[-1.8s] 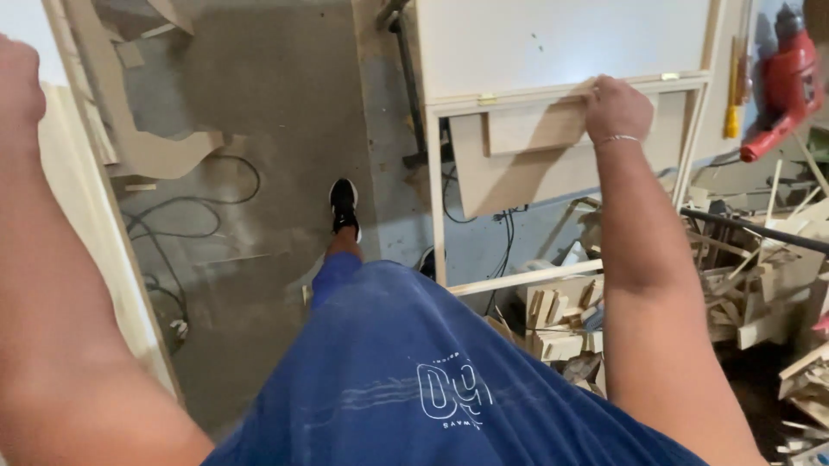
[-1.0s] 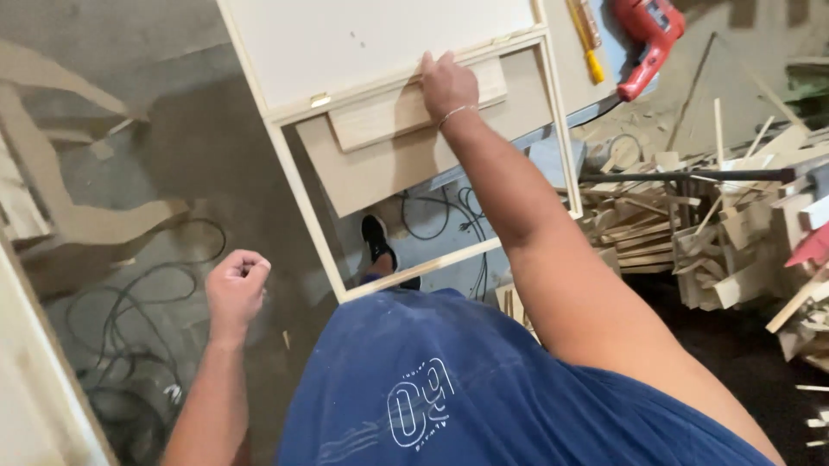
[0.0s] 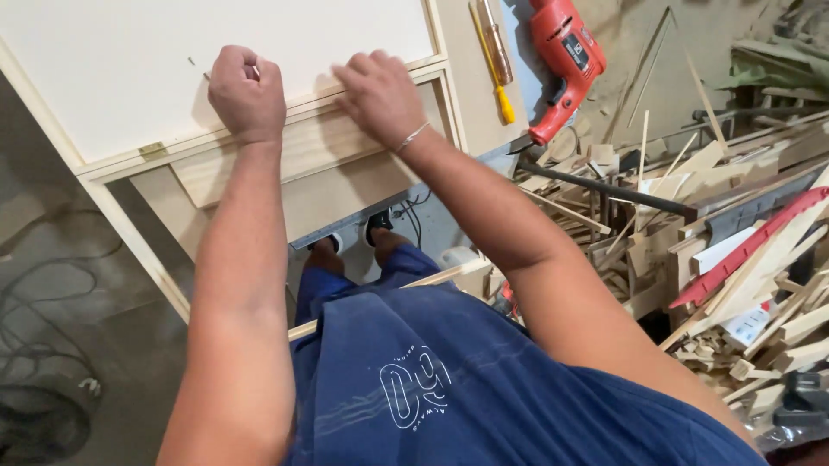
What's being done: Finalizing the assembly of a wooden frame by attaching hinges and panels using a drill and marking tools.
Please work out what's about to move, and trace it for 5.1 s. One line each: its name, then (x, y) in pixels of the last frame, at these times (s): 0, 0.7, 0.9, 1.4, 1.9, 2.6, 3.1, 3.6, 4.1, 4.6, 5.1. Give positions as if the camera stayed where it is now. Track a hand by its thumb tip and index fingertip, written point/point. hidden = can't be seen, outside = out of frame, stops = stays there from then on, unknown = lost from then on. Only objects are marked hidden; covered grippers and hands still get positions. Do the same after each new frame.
left hand: (255, 66)/(257, 74) (257, 73)/(260, 81) (258, 75)/(263, 81) (308, 85)/(301, 78) (343, 112)/(302, 106) (342, 113)/(299, 112) (340, 105)/(299, 110) stops
right hand: (334, 102)/(334, 77) (280, 71)/(263, 84) (268, 66)/(275, 83) (315, 59)/(324, 68) (442, 53)/(440, 59) (462, 54)/(460, 60) (437, 59)/(436, 67) (403, 77)/(405, 76) (404, 69)/(410, 74) (400, 72)/(411, 81) (398, 66)/(411, 83)

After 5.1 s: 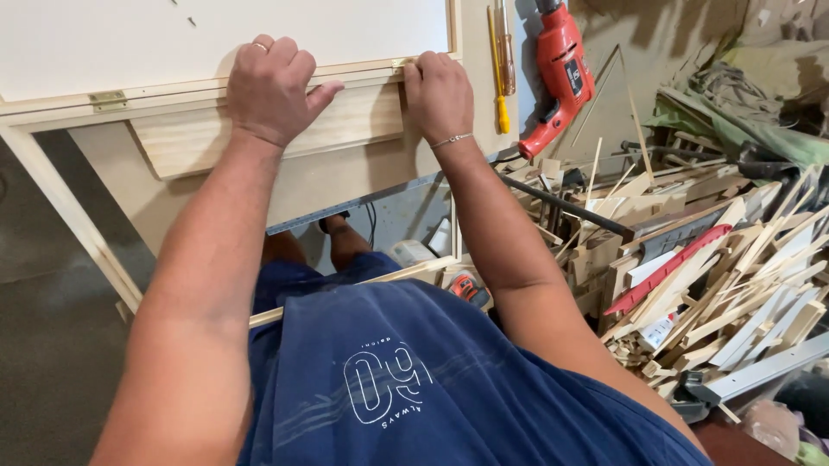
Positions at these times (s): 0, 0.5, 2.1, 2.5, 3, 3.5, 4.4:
yellow screwdriver: (499, 88) (498, 74) (462, 101) (462, 98) (461, 96) (444, 94) (460, 72)
left hand: (345, 85)/(297, 84) (341, 88)/(297, 83) (347, 79)/(310, 73) (346, 79)/(311, 71) unknown
right hand: (411, 62)/(420, 82) (500, 82)/(517, 68) (482, 102)/(480, 105) (478, 100)/(479, 98) (478, 98)/(478, 97) (467, 91)/(460, 97) (466, 65)/(502, 72)

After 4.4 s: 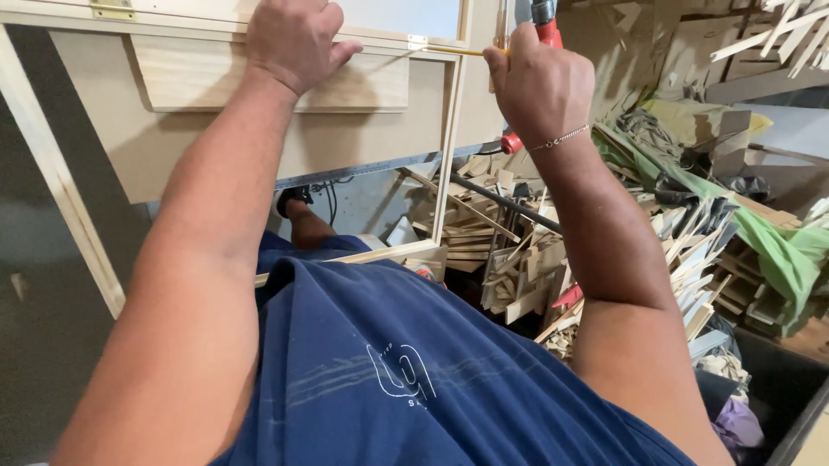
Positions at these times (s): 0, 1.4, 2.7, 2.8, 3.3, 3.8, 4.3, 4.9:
right hand: (488, 48)/(521, 59) (484, 46)/(513, 40) (488, 43)/(526, 51) (494, 48)/(525, 50) (489, 64)/(509, 44) (497, 73)/(484, 53) (493, 58)/(480, 54) (485, 61)/(471, 47)

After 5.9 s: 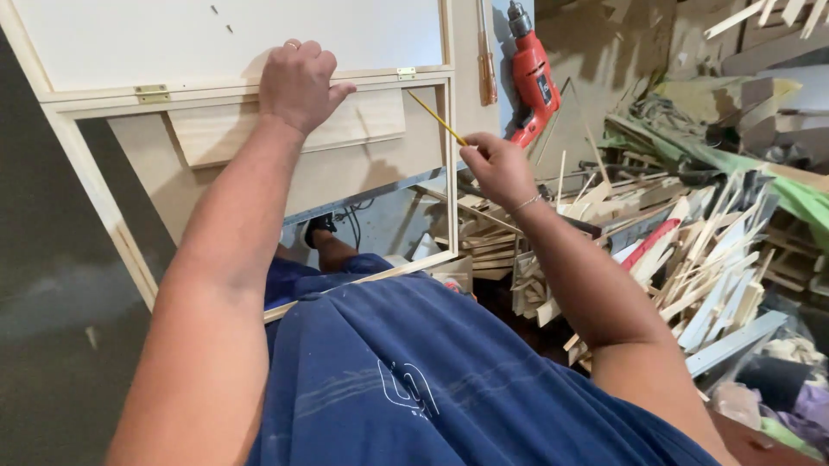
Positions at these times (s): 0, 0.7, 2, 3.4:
yellow screwdriver: (455, 135) (381, 137) (410, 88) (404, 81)
left hand: (356, 91)/(321, 81) (343, 85)/(376, 99) (317, 99)/(328, 86) (323, 106)/(331, 86)
right hand: (463, 150)/(460, 144) (394, 155)/(391, 136) (401, 89)/(402, 92) (399, 82)/(406, 94)

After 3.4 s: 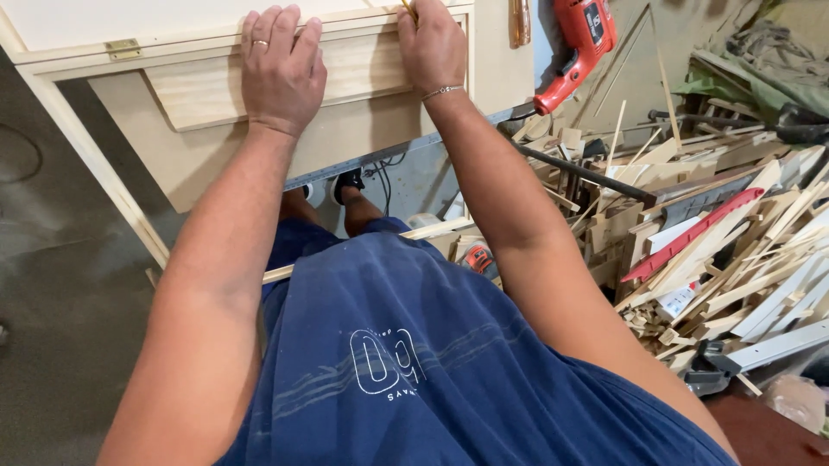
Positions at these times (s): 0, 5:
yellow screwdriver: (411, 10) outside
right hand: (405, 11)/(414, 27) outside

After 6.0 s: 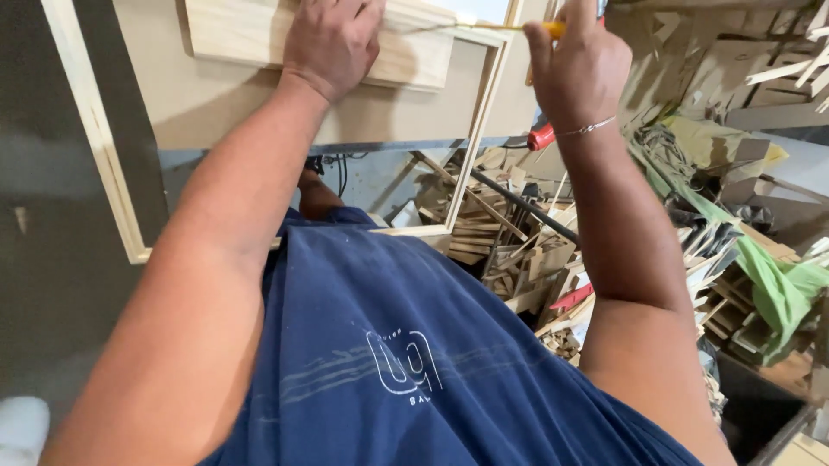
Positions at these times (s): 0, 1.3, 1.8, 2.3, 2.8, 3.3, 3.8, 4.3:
yellow screwdriver: (528, 28) (539, 35) (524, 32) (519, 18) (493, 11) (480, 9) (522, 35) (522, 39)
right hand: (529, 25)/(558, 26) (543, 32)/(577, 39) (536, 49)/(541, 41) (522, 31)/(518, 18) (516, 21)/outside (497, 15)/(489, 25) (543, 52)/(532, 43) (541, 52)/(531, 41)

